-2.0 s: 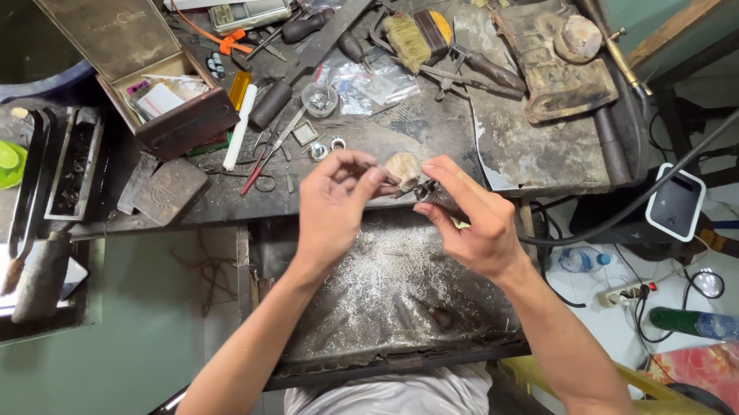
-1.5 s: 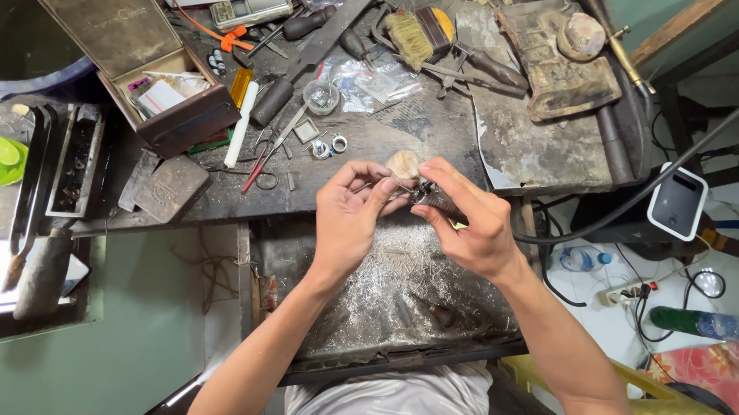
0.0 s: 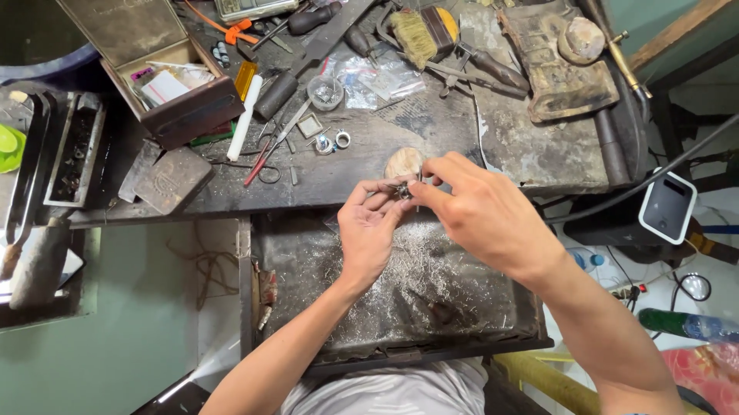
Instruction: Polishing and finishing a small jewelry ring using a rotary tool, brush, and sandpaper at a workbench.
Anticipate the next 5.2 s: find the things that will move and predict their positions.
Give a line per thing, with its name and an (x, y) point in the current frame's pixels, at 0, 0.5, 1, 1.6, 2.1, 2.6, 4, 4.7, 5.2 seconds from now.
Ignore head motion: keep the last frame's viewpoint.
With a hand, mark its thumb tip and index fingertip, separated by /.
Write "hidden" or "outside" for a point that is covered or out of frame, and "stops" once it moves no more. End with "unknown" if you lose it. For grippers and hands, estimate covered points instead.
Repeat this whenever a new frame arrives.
silver rotary tool handpiece: (420, 193) (410, 194) (412, 197) (416, 204) (418, 206) (412, 204) (450, 197) (504, 157) (480, 147)
T-shaped metal chuck key: (420, 180) hidden hidden (417, 191) hidden hidden (451, 128) stops
silver ring: (324, 146) (324, 146) (324, 146) (324, 146) (324, 146) (324, 146) (324, 146) (325, 141) (394, 125)
left hand: (406, 200)/(395, 187) (412, 205)/(393, 198) (412, 208)/(399, 194) (419, 210)/(406, 203) (421, 214)/(410, 206) (418, 213)/(406, 206) (425, 196)/(404, 181) (322, 144)/(324, 129) (401, 132)/(395, 99)
right hand: (435, 187)/(420, 190) (454, 204)/(414, 182) (445, 196)/(416, 182) (437, 193)/(421, 186) (436, 198)/(429, 196) (430, 205)/(429, 203) (448, 211)/(426, 254) (481, 155)/(494, 141) (447, 137)/(455, 124)

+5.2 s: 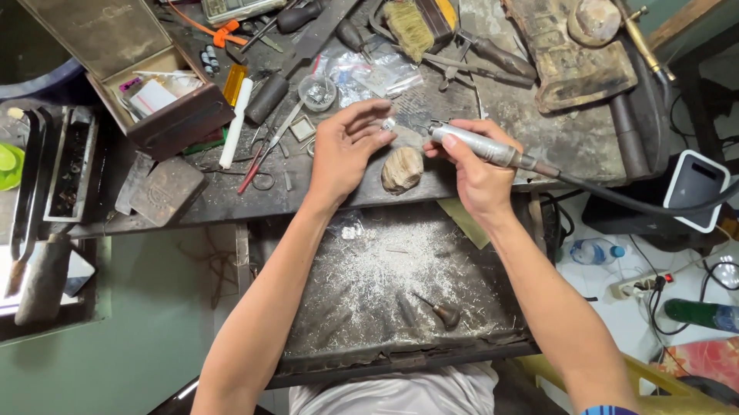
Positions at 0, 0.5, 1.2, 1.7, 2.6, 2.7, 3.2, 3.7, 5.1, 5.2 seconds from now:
silver rotary tool handpiece: (479, 145) (473, 155) (466, 154) stops
silver ring: (388, 124) (401, 135) stops
left hand: (395, 133)/(386, 98) (400, 142)/(401, 117) (400, 141)/(403, 118) (399, 141)/(404, 116) (400, 141)/(406, 116) (400, 139)/(406, 116) (400, 140)/(405, 116) (399, 139)/(405, 116) (403, 141)/(408, 122) (404, 143)/(407, 123)
right hand: (444, 136)/(452, 121) (434, 147)/(445, 138) (427, 145)/(439, 134) (428, 144)/(439, 133) (423, 146)/(436, 136) stops

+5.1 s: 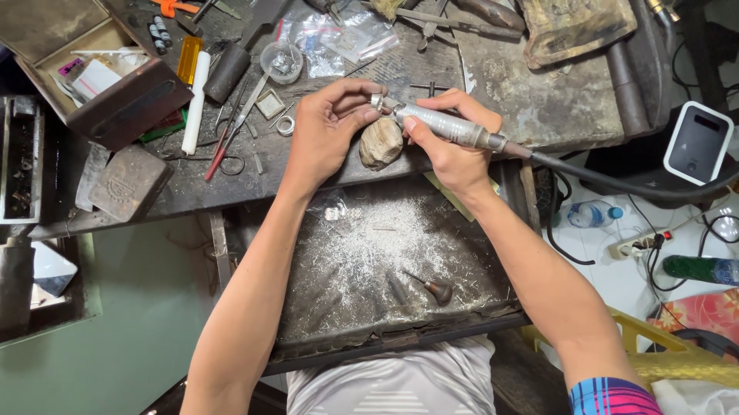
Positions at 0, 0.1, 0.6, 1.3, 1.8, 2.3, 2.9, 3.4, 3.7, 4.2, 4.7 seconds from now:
silver ring: (378, 103) (376, 101) (378, 100) (379, 101) (379, 102) (365, 94) (328, 116) (328, 116) (328, 116) hidden hidden
silver ring with blue accent: (285, 126) (285, 126) (285, 126) (285, 126) (285, 126) (285, 126) (287, 126) (283, 120) (317, 112) (375, 100) (380, 105)
left hand: (378, 111)/(381, 88) (379, 113)/(381, 89) (378, 109)/(375, 80) (377, 111)/(376, 82) (376, 110)/(377, 82) (369, 103)/(367, 76) (285, 137)/(275, 131) (287, 125)/(277, 107) (324, 123)/(327, 101) (374, 104)/(372, 76) (381, 109)/(381, 82)

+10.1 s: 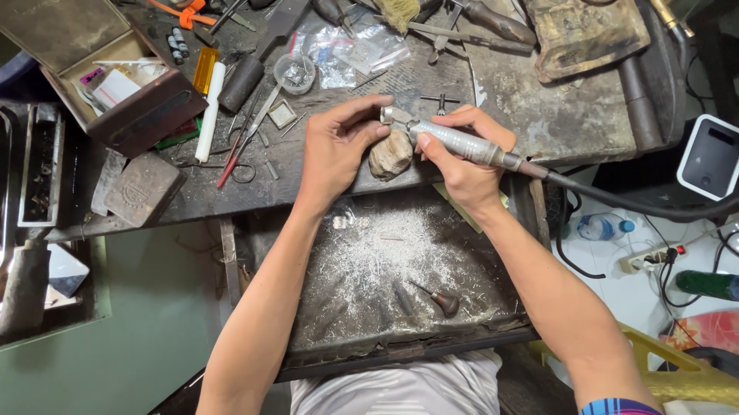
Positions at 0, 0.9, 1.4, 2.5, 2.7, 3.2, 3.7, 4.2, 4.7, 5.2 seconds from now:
silver ring with blue accent: (387, 115) (388, 116) (388, 117) (353, 120) (357, 122) hidden hidden hidden hidden hidden
silver ring: hidden hidden hidden hidden (318, 126) (359, 105) (389, 110) stops
left hand: (391, 125)/(386, 93) (395, 127)/(388, 95) (395, 127)/(388, 97) (353, 129)/(359, 108) (340, 132)/(334, 101) (371, 121)/(364, 92) (393, 118)/(392, 93) (392, 123)/(396, 99) stops

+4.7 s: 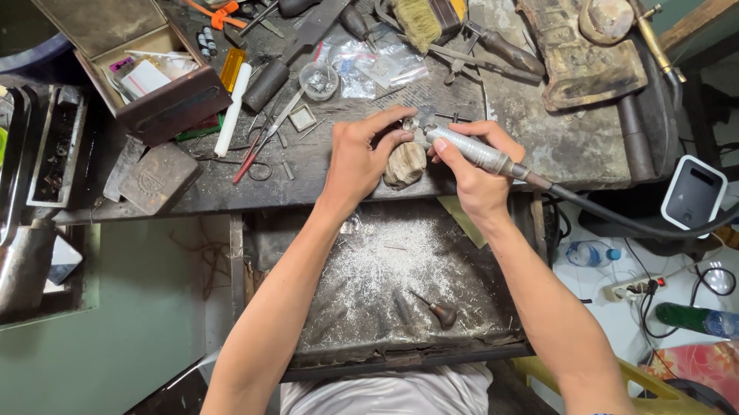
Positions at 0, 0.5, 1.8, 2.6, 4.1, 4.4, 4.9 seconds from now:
left hand: (409, 134)/(417, 114) (409, 133)/(417, 113) (412, 132)/(393, 124) (410, 132)/(409, 107) (409, 134)/(413, 114) stops

